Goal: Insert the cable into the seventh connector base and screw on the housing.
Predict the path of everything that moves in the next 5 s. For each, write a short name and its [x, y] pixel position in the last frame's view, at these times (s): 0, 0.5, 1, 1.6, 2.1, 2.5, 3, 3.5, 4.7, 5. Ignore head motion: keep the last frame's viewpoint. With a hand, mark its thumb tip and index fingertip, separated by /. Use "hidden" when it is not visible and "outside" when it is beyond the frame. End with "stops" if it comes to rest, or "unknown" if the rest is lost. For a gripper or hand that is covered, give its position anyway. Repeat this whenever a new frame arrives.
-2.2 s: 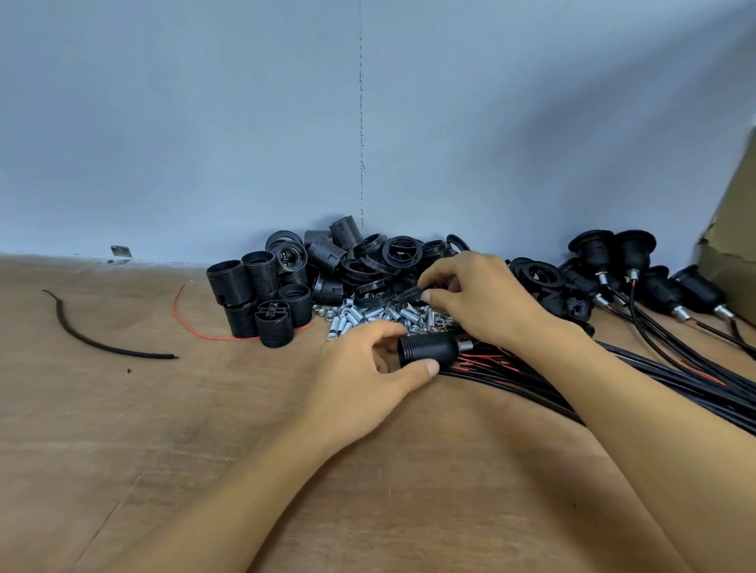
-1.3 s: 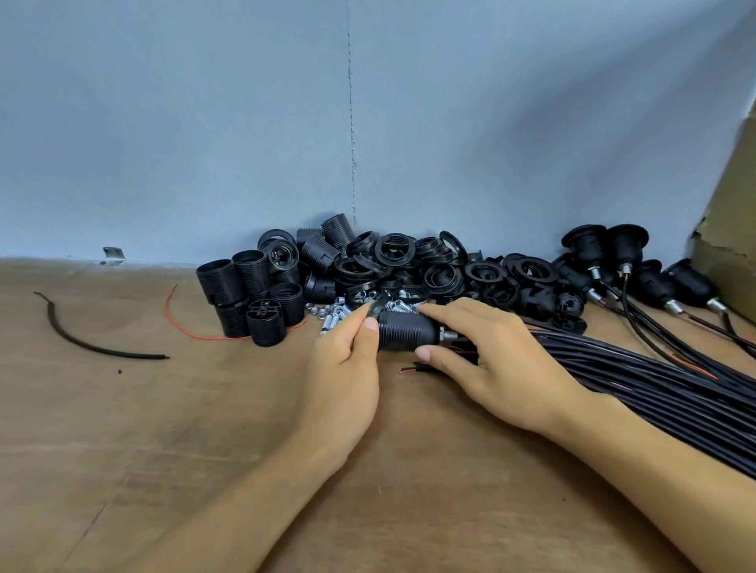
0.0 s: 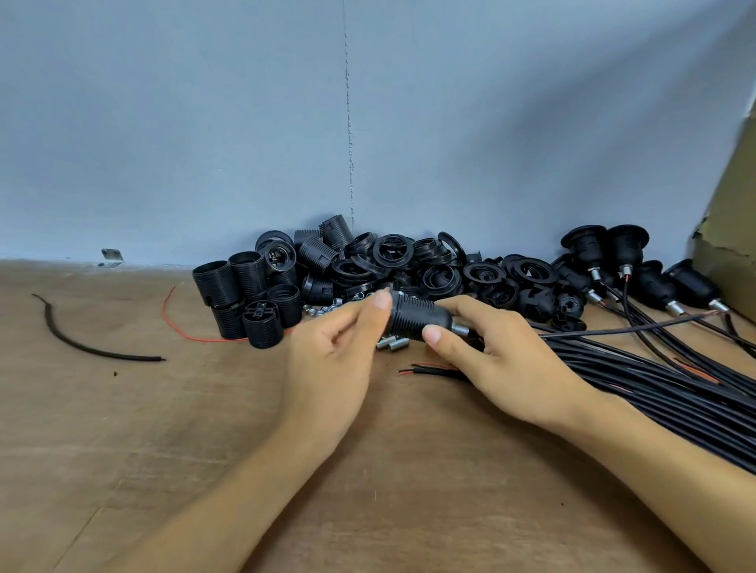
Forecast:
black lamp socket with cable: [419, 317] [430, 316] [433, 315] [557, 236] [553, 256] stops
black plastic shade ring: [391, 310] [400, 305] [408, 312] [536, 230] [540, 244] stops
threaded metal tube: hidden hidden hidden hidden hidden hidden [389, 337] hidden [404, 342] [400, 337]
left hand: [391, 303]/[399, 297] [409, 316]/[379, 307] [404, 344]/[380, 323] [414, 369]/[410, 362] [418, 371]/[412, 369] [345, 359]/[355, 336] [386, 342]/[387, 337] [359, 344]/[366, 334] [388, 344]/[387, 327] [393, 338]/[396, 322]
right hand: [432, 328]/[419, 316] [438, 323]/[426, 309] [445, 314]/[440, 292] [547, 251]/[565, 239] [446, 306]/[440, 306] [391, 339]/[391, 333] [400, 324]/[374, 323] [378, 343]/[381, 336] [405, 348]/[398, 342] [407, 341]/[403, 339]

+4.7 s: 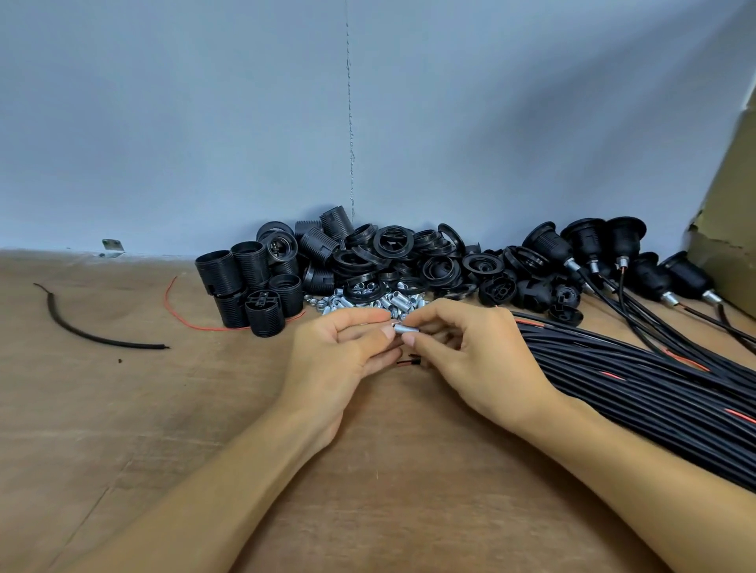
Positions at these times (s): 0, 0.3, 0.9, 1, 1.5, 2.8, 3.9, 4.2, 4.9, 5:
threaded metal tube: [405, 330] [401, 325] [403, 317] [405, 314] [404, 321] [411, 317] [407, 320] [412, 317] [403, 303] [414, 305]
left hand: [389, 332]/[388, 316] [394, 326]/[397, 310] [402, 326]/[399, 309] [403, 328]/[399, 310] [398, 330]/[394, 316] [399, 317]/[409, 321] [399, 325]/[401, 312] [401, 323]/[400, 309] [411, 326]/[399, 302] [411, 318]/[400, 309]
right hand: [407, 336]/[399, 330] [408, 329]/[404, 327] [412, 316]/[405, 318] [413, 311]/[410, 317] [416, 320]/[405, 319] [412, 319]/[409, 319] [407, 306]/[405, 329] [415, 298]/[418, 347] [420, 300]/[426, 339] [419, 302]/[428, 344]

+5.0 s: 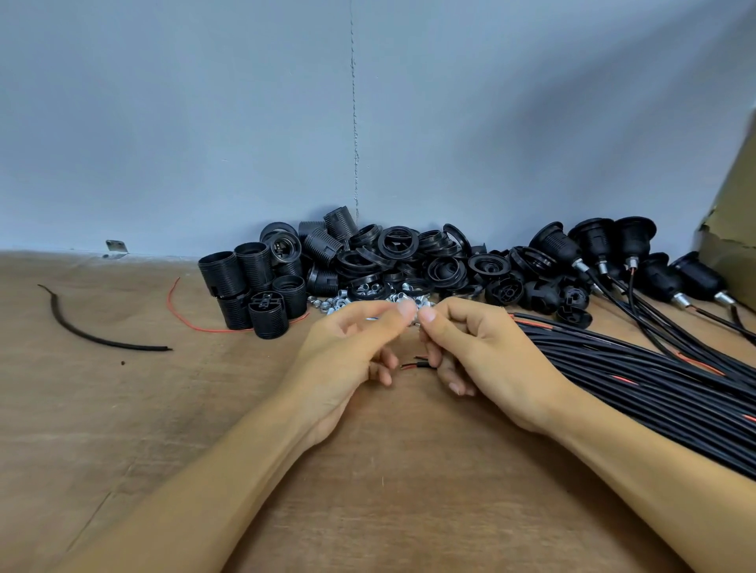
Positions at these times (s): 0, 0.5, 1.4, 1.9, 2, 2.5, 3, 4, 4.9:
threaded metal tube: [419, 307] [423, 306] [402, 306] [418, 329] [417, 326] [404, 318] [399, 320] [413, 324] [387, 310]
small metal nut: hidden hidden [413, 305] [423, 327] [422, 325] [413, 322] [403, 318] [416, 323] hidden
black domed socket base cap: hidden hidden hidden hidden hidden [425, 316] [419, 316] [434, 322] [405, 309]
left hand: [416, 320]/[405, 311] [424, 346]/[405, 328] [406, 314]/[405, 303] [411, 337]/[412, 321] [410, 336]/[408, 325] [395, 326]/[399, 318] [389, 325]/[394, 317] [403, 331]/[409, 322] [382, 316]/[385, 307]
right hand: [424, 305]/[433, 347] [431, 297]/[433, 346] [420, 297]/[414, 343] [500, 297]/[504, 275] [497, 282]/[506, 263] [428, 311]/[406, 303] [425, 316]/[410, 297] [428, 285]/[421, 328] [443, 264]/[425, 324]

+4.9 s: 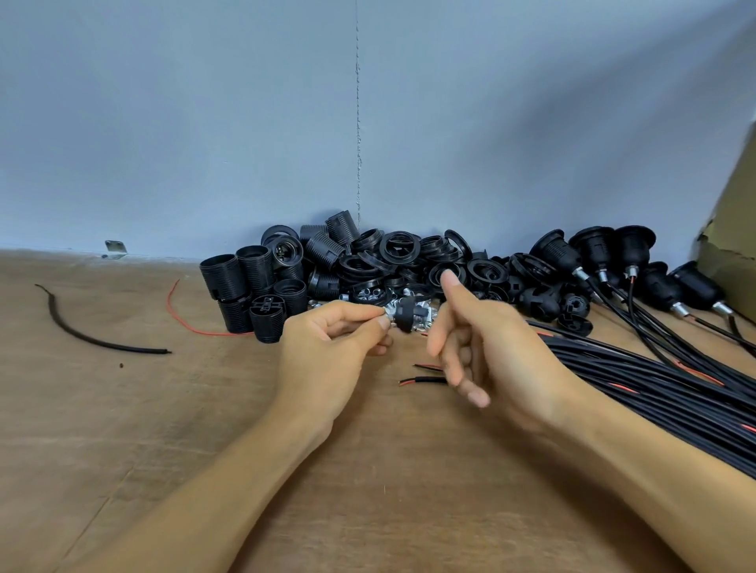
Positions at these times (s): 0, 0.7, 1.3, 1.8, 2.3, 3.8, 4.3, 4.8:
threaded metal tube: [389, 315] [374, 327] [411, 320] [418, 329] [420, 328] [424, 330] [426, 332] [397, 317]
small metal nut: hidden hidden [415, 320] [422, 329] [423, 328] [427, 330] [429, 332] hidden
black domed socket base cap: [408, 314] [395, 333] [430, 320] [436, 330] [439, 327] [442, 329] [445, 330] [413, 314]
left hand: [384, 321]/[387, 313] [363, 331]/[365, 323] [398, 322]/[409, 315] [404, 332]/[415, 322] [408, 333]/[418, 322] [412, 336]/[424, 322] [413, 335]/[428, 323] [393, 327]/[401, 315]
right hand: [446, 271]/[428, 331] [387, 354]/[384, 316] [435, 335]/[421, 300] [438, 303]/[428, 338] [443, 301]/[418, 310] [440, 297]/[426, 341] [440, 297]/[451, 370] [448, 288]/[437, 336]

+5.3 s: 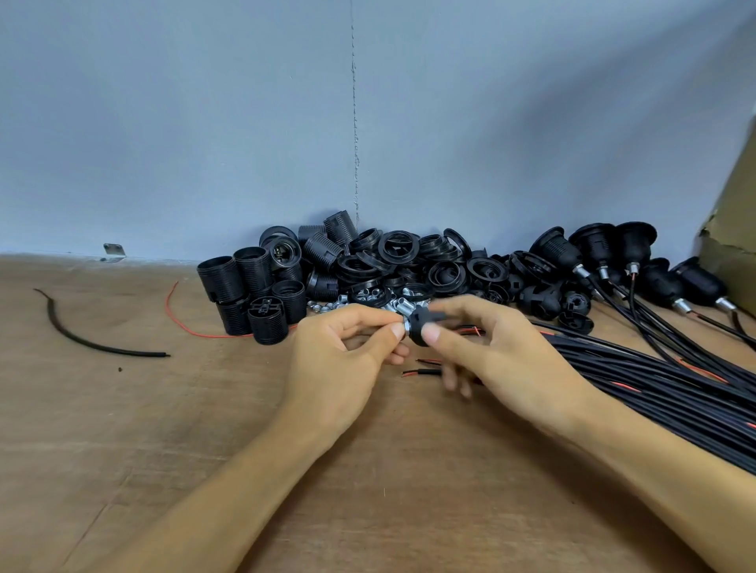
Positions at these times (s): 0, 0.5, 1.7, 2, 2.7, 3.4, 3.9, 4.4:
threaded metal tube: [404, 325] [418, 330] [380, 332] [381, 334] [401, 330] [398, 303] [450, 279] [427, 318]
black domed socket base cap: [422, 326] [433, 332] [399, 333] [401, 334] [418, 331] [410, 318] [435, 295] [408, 328]
black cable with red wire ends: [433, 372] [433, 372] [428, 340] [431, 337] [439, 337] [468, 403] [386, 326] [448, 310]
left hand: [397, 329]/[403, 322] [408, 334]/[414, 326] [377, 337]/[386, 322] [379, 335]/[389, 322] [397, 332]/[403, 325] [397, 287]/[416, 287] [401, 315]/[418, 273] [424, 339]/[418, 316]
right hand: [423, 321]/[422, 327] [430, 305]/[427, 337] [437, 339]/[432, 342] [439, 342]/[433, 341] [438, 321]/[438, 316] [416, 323]/[414, 343] [452, 281]/[438, 307] [478, 273]/[464, 307]

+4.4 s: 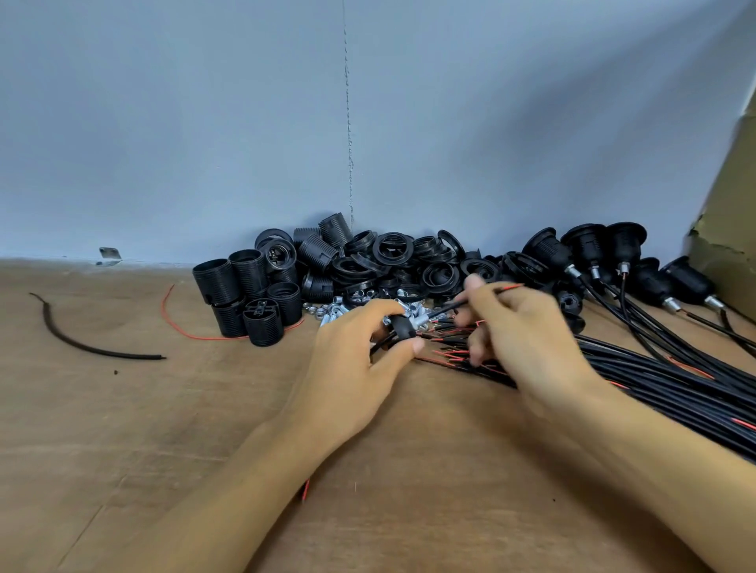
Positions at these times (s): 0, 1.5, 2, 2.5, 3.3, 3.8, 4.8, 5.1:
threaded metal tube: [419, 319] hidden hidden [416, 365] hidden hidden hidden hidden
black domed socket base cap: [402, 328] hidden hidden [396, 364] [419, 329] [433, 348] [462, 347] [464, 352]
black cable with red wire ends: [439, 311] hidden hidden [452, 366] [544, 330] [526, 325] stops
black threaded socket housing: [263, 323] [263, 323] [262, 324] [317, 258] [353, 325] [376, 339] [379, 354] [381, 355]
right hand: [471, 274]/[457, 308] [301, 307]/[287, 302] [265, 319]/[277, 303] [336, 254]/[354, 268] [408, 345]/[392, 316] [419, 360]/[402, 348] [424, 344]/[424, 347] [419, 349]/[417, 352]

